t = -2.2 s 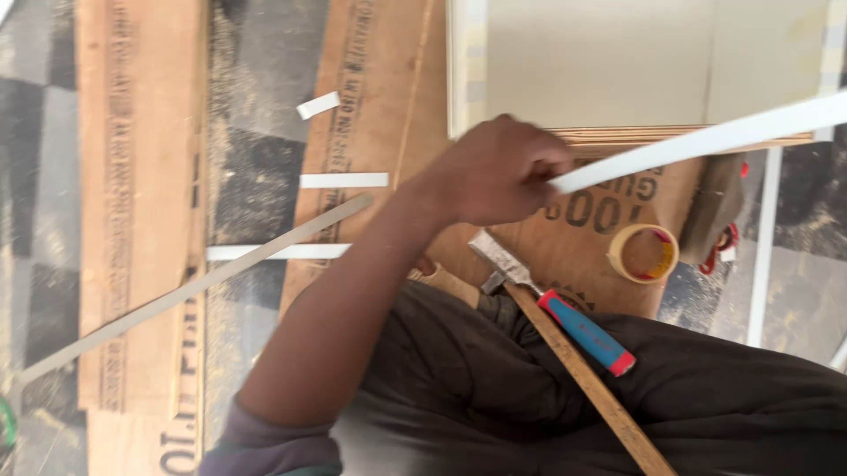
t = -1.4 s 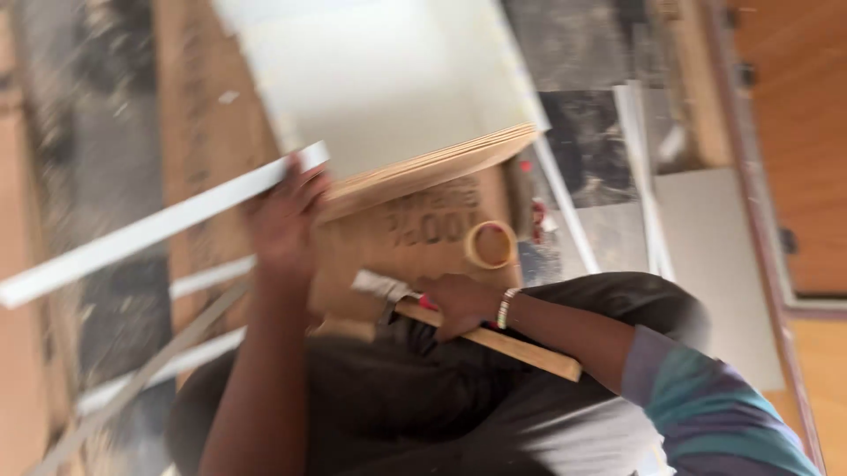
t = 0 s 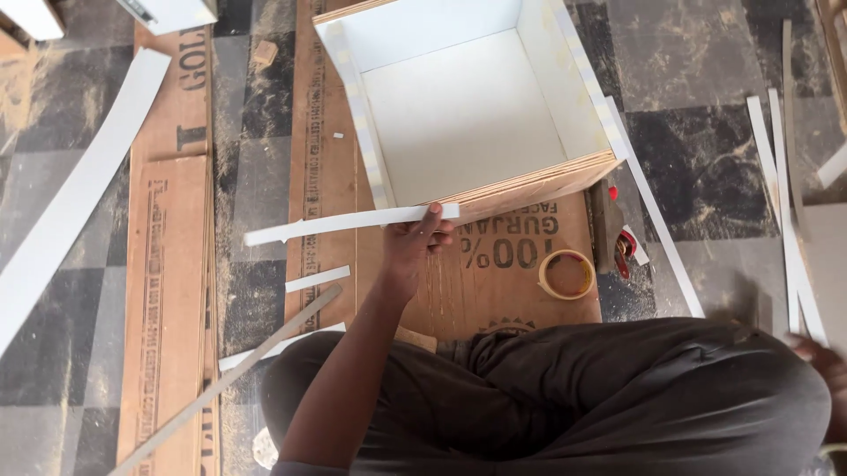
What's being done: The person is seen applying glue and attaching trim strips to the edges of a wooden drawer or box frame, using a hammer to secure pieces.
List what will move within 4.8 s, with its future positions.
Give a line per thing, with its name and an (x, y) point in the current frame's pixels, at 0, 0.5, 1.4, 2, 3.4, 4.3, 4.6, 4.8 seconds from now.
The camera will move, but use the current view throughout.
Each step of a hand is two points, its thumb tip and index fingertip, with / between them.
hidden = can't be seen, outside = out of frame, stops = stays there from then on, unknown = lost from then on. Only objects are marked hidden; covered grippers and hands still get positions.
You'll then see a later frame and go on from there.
long white trim strip: (351, 221) (375, 218) (469, 171) (441, 221) (432, 227) (438, 209) (425, 202) (349, 208)
long grey-brown strip: (222, 383) (222, 383) (222, 383) (219, 383) outside outside stops
narrow printed plywood plank: (169, 331) (169, 331) (169, 331) (169, 331) (169, 331) (205, 237) (254, 187) (293, 188)
left hand: (440, 206)/(444, 217) (464, 212)/(471, 220) (264, 251)/(214, 221) (213, 447)/(130, 428) outside (265, 262)/(173, 245) (309, 224)/(229, 215) (234, 218)/(189, 213)

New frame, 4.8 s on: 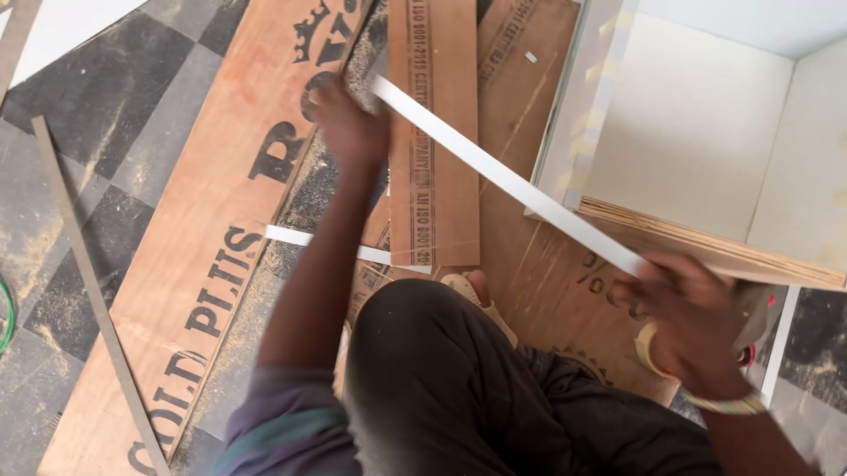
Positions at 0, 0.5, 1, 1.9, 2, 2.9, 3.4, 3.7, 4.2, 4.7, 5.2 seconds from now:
long white trim strip: (513, 181) (393, 175) (395, 193) (395, 226) (398, 218) (377, 207) (376, 209) stops
metal hand plane with red knob: (748, 324) (748, 324) (763, 344) (782, 367) (778, 372) (490, 208) (485, 208) (486, 216) (481, 186) (483, 219) (477, 175)
left hand: (376, 108)/(336, 75) (339, 129)/(340, 81) (472, 216)/(474, 210) (455, 221)/(460, 211) (460, 220)/(468, 208) (463, 204)/(465, 197) (469, 206)/(470, 205) stops
right hand: (638, 276)/(631, 258) (491, 211)/(490, 202) (677, 265)/(689, 229) (755, 392)/(805, 372) (741, 392)/(785, 373) (489, 230)/(507, 208) (495, 194)/(502, 207) (494, 198)/(501, 206) (493, 180)/(499, 189) (495, 198)/(500, 205) (491, 169)/(499, 184)

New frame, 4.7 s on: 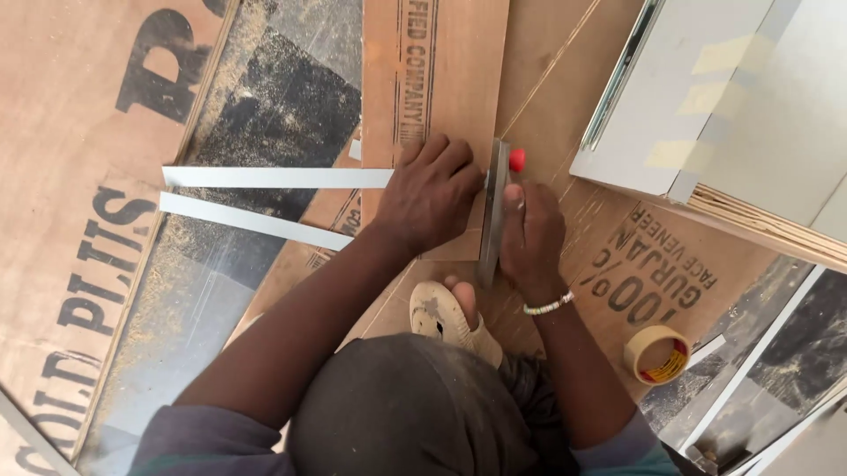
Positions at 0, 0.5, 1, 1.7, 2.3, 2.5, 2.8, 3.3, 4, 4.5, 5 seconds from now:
long white trim strip: (324, 178) (321, 172) (323, 179) (331, 183) (329, 178) (331, 185) (332, 184) (331, 183) (346, 189) outside (819, 255)
metal hand plane with red knob: (496, 212) (504, 147) (501, 213) (502, 201) (500, 194) (499, 179) (501, 167) (499, 161) (602, 294) (589, 271) (589, 271)
left hand: (473, 187)/(473, 188) (474, 184)/(476, 184) (477, 189)/(481, 188) (475, 189)/(477, 175) (467, 212)/(479, 161) (467, 215)/(479, 168) (465, 212)/(480, 171) (465, 208)/(479, 170) (486, 198)/(490, 173) unknown
right hand: (514, 175)/(512, 177) (518, 132)/(518, 148) (516, 177)/(516, 189) (519, 172)/(516, 183) (513, 155)/(513, 160) (513, 154)/(515, 151) (517, 144)/(517, 156) (515, 138)/(515, 143) (634, 310)/(653, 286) (835, 413)/outside (793, 272)/(813, 231)

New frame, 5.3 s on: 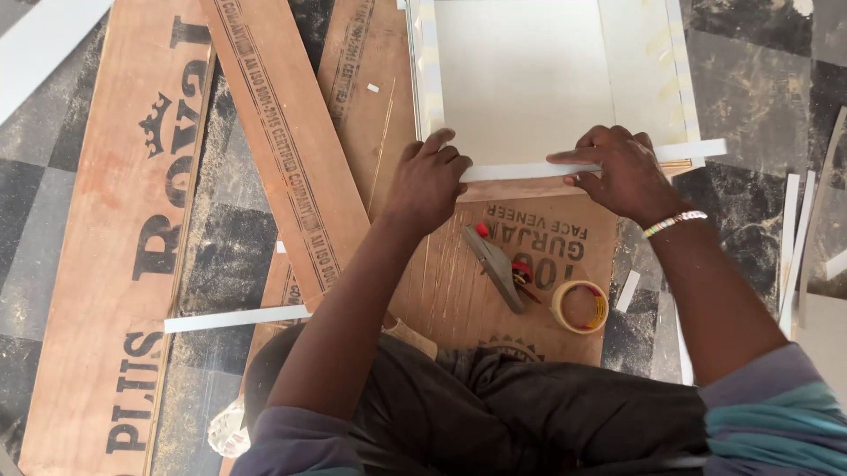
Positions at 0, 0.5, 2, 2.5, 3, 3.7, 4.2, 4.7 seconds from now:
long white trim strip: (576, 165) (543, 179) (564, 185) (536, 176) (535, 175) (534, 170) stops
left hand: (460, 188)/(464, 162) (423, 197)/(432, 173) (441, 208)/(449, 167) (486, 225)/(501, 168) (486, 230)/(497, 160) (406, 172)/(388, 167) stops
right hand: (568, 184)/(552, 164) (534, 199)/(525, 176) (653, 199)/(653, 176) (639, 188)/(641, 176) (541, 209)/(527, 179) (493, 192)/(488, 175) (434, 178)/(426, 173) (431, 177)/(424, 172)

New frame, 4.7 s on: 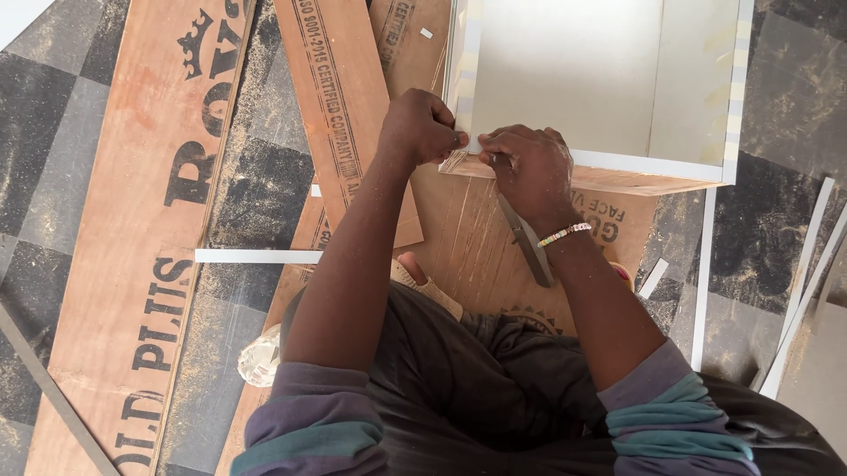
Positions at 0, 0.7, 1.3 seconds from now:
long white trim strip: (596, 159) (604, 160) (585, 142)
left hand: (465, 140)/(446, 136) (472, 140)/(452, 130) (488, 143)/(489, 134)
right hand: (489, 152)/(483, 146) (493, 155)/(490, 148) (683, 159)/(673, 145)

